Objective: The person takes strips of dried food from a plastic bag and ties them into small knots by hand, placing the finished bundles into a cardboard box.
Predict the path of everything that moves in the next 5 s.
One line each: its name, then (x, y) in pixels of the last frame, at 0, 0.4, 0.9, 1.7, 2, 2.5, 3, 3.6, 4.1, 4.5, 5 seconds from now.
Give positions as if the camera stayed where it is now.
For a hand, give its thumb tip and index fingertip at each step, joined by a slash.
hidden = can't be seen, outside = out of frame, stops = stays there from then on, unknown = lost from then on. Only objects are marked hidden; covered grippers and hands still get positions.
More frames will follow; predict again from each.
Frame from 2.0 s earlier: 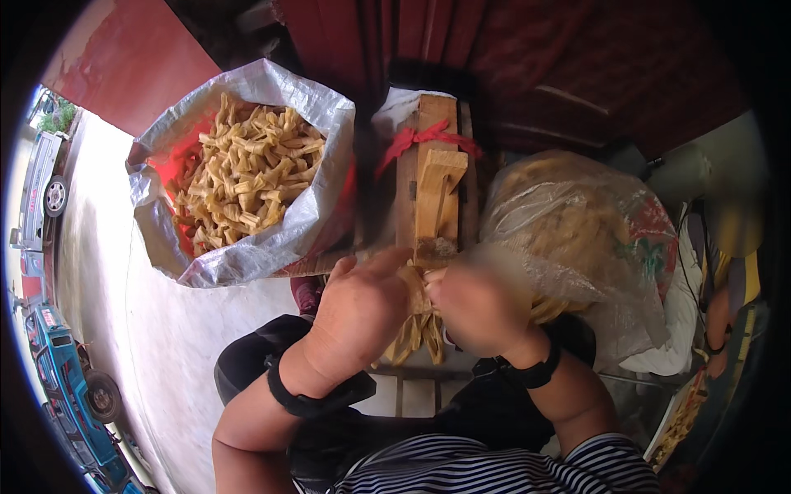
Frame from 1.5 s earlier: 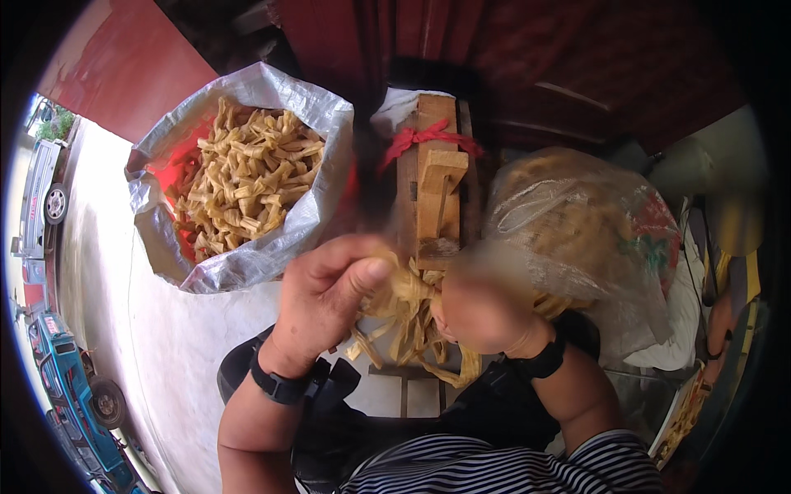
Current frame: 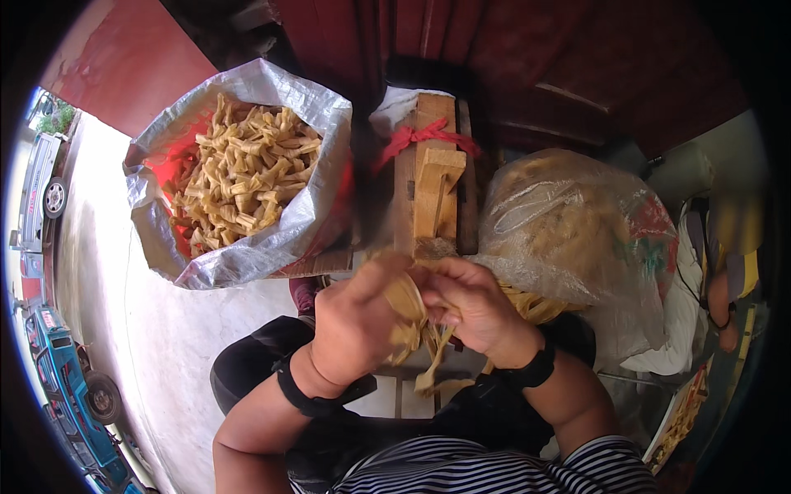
long yellow dried tofu skin strip: (409, 309) (414, 303) (423, 294) (420, 342) (416, 322) (408, 311) (404, 297) (432, 260) (426, 249) (402, 336) (398, 296)
handful of yellow tofu skin knots: hidden hidden (356, 280) (397, 330) (378, 322) (344, 307) (303, 287) (353, 248) (369, 243) (366, 339) (372, 317)
left hand: (415, 308)/(418, 291) (396, 298)/(403, 288) (404, 284)/(404, 272) (428, 340)/(430, 348) (414, 325)/(419, 305) (405, 314)/(408, 297) (364, 271)/(370, 276) (408, 255)/(402, 252) (407, 235)/(407, 237) (415, 367)/(419, 350) (379, 316)/(401, 295)
right hand: (426, 285)/(415, 283) (421, 290)/(426, 310) (433, 283)/(435, 304) (440, 299)/(438, 296) (417, 307)/(413, 314) (411, 302)/(423, 304) (441, 289)/(451, 329) (458, 251)/(460, 266) (425, 259)/(448, 253) (421, 302)/(427, 304) (421, 289)/(418, 291)

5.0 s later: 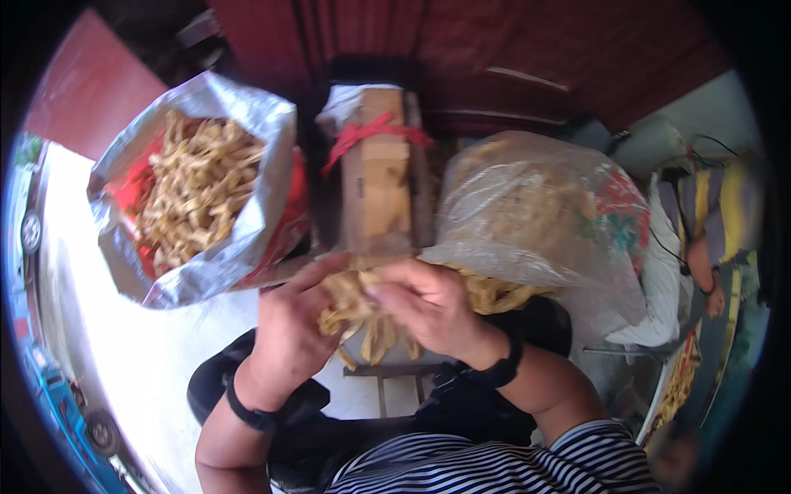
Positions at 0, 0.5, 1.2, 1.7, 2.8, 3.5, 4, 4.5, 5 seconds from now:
long yellow dried tofu skin strip: (355, 296) (361, 310) (396, 215) (356, 273) (392, 333) (372, 305) (357, 313) (375, 294) (414, 211)
handful of yellow tofu skin knots: (331, 320) (261, 305) (332, 226) hidden hidden hidden hidden hidden hidden
left hand: (339, 319)/(358, 296) (329, 292)/(332, 285) (364, 223)/(361, 217) (230, 177)/(176, 142) (364, 345)/(383, 321) (359, 314)/(370, 305) (322, 290)/(339, 285) (343, 284)/(344, 282) (363, 224)/(352, 221)
right hand: (375, 288)/(374, 290) (392, 288)/(386, 331) (410, 219)/(424, 213) (370, 282)/(387, 275) (382, 315)/(374, 331) (371, 305)/(378, 298) (403, 306)/(396, 354) (399, 286)/(401, 307) (418, 210)/(433, 207)

